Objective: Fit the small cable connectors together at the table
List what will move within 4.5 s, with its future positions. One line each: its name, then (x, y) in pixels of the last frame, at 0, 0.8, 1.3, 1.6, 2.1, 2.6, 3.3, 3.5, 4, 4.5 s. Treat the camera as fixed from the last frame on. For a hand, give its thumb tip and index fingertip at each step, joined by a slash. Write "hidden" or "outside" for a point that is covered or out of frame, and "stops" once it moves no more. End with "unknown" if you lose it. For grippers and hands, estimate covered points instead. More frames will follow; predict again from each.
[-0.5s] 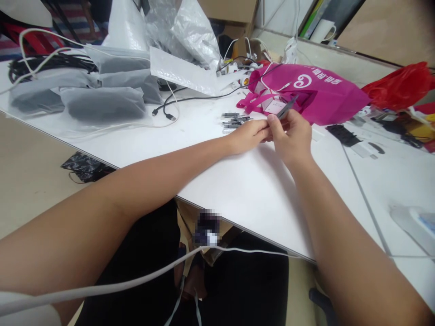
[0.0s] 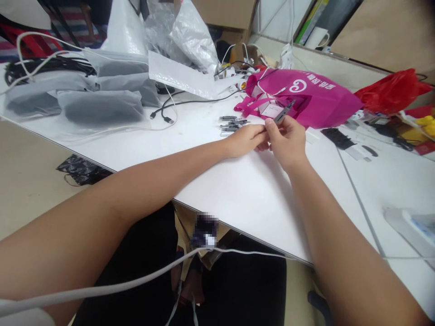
dark grey pen: (276, 120) (276, 123) (274, 126) (270, 130) (269, 130) (271, 129) (275, 125) (274, 124) (270, 128) (270, 125)
left hand: (269, 134)/(268, 141) (272, 131)/(263, 141) (275, 129)/(267, 140) (278, 136)/(271, 138) (276, 136)/(268, 140) (280, 133)/(268, 138) (274, 129)/(269, 138) (273, 128)/(267, 137) (270, 130)/(268, 129) (268, 128)/(267, 132)
right hand: (261, 116)/(271, 129) (285, 99)/(279, 120) (275, 103)/(272, 123) (274, 107)/(268, 122) (274, 105)/(266, 124) (273, 101)/(270, 123) (271, 105)/(279, 128) (270, 108)/(282, 127) (267, 105)/(279, 128) (265, 110)/(274, 128)

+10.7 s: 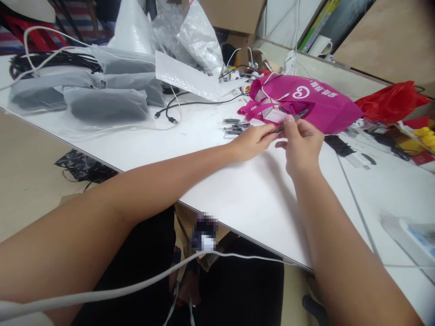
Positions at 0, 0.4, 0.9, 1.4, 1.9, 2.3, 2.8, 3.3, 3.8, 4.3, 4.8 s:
left hand: (275, 136)/(269, 142) (276, 134)/(268, 142) (275, 134)/(269, 143) (274, 137)/(267, 141) (278, 138)/(273, 143) (278, 138)/(274, 145) (278, 136)/(267, 145) (284, 134)/(277, 143) (279, 131)/(270, 141) (272, 131)/(269, 140) (270, 132)/(268, 142)
right hand: (283, 111)/(284, 132) (281, 111)/(280, 129) (291, 106)/(282, 125) (288, 105)/(283, 127) (289, 103)/(288, 130) (289, 105)/(290, 132) (286, 108)/(285, 132) (286, 110)/(287, 134) (291, 106)/(287, 125) (280, 110)/(287, 129) (278, 110)/(285, 132)

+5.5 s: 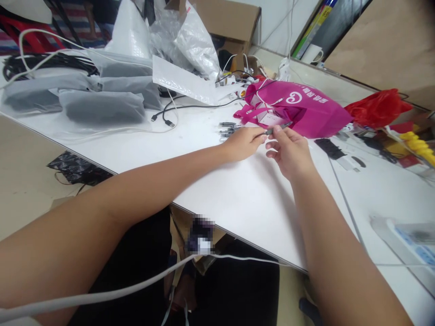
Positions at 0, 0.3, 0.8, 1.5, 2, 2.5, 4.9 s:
dark grey pen: (271, 131) (272, 133) (271, 133) (272, 137) (272, 138) (279, 124) hidden
left hand: (264, 137)/(259, 145) (265, 139)/(261, 146) (265, 139)/(261, 147) (267, 140)/(262, 149) (260, 143)/(263, 145) (275, 130)/(275, 141) (242, 121)/(245, 126)

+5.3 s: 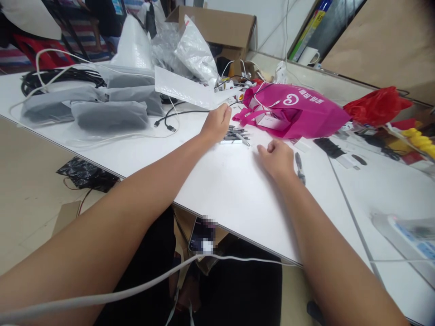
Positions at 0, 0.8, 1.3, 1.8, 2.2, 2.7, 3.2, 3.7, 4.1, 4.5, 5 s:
dark grey pen: (300, 168) (302, 164) (312, 170) (324, 177) stops
light grey pen: (241, 138) (241, 138) (241, 138) (241, 138) (241, 138) (241, 138) (248, 149) (254, 144) stops
left hand: (233, 105)/(227, 119) (226, 123)/(230, 128) (226, 123)/(229, 128) (229, 126)/(227, 131) (230, 126)/(231, 132) (236, 138)/(239, 138) (241, 148)/(243, 149) (250, 143)/(252, 145) (253, 151)/(259, 146) (256, 150)/(259, 147) (262, 150)/(258, 146)
right hand: (260, 148)/(268, 151) (272, 149)/(276, 149) (287, 153)/(289, 150) (270, 150)/(268, 150) (260, 149)/(256, 150) (253, 149)/(246, 143) (255, 152)/(250, 154) (257, 148)/(255, 149) (252, 145)/(254, 140) (248, 146)/(253, 144) (251, 143)/(254, 142)

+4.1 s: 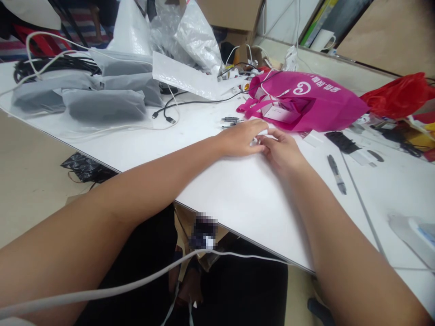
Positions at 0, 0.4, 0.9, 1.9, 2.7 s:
light grey pen: (258, 139) (259, 137) (258, 137) (270, 115) hidden
left hand: (258, 146)/(265, 140) (262, 144)/(265, 141) (268, 144)/(264, 140) (279, 98)/(266, 133) (270, 93)/(262, 133)
right hand: (257, 138)/(259, 133) (253, 139)/(259, 137) (256, 136)/(260, 135) (267, 113)/(269, 109) (258, 121)/(258, 118)

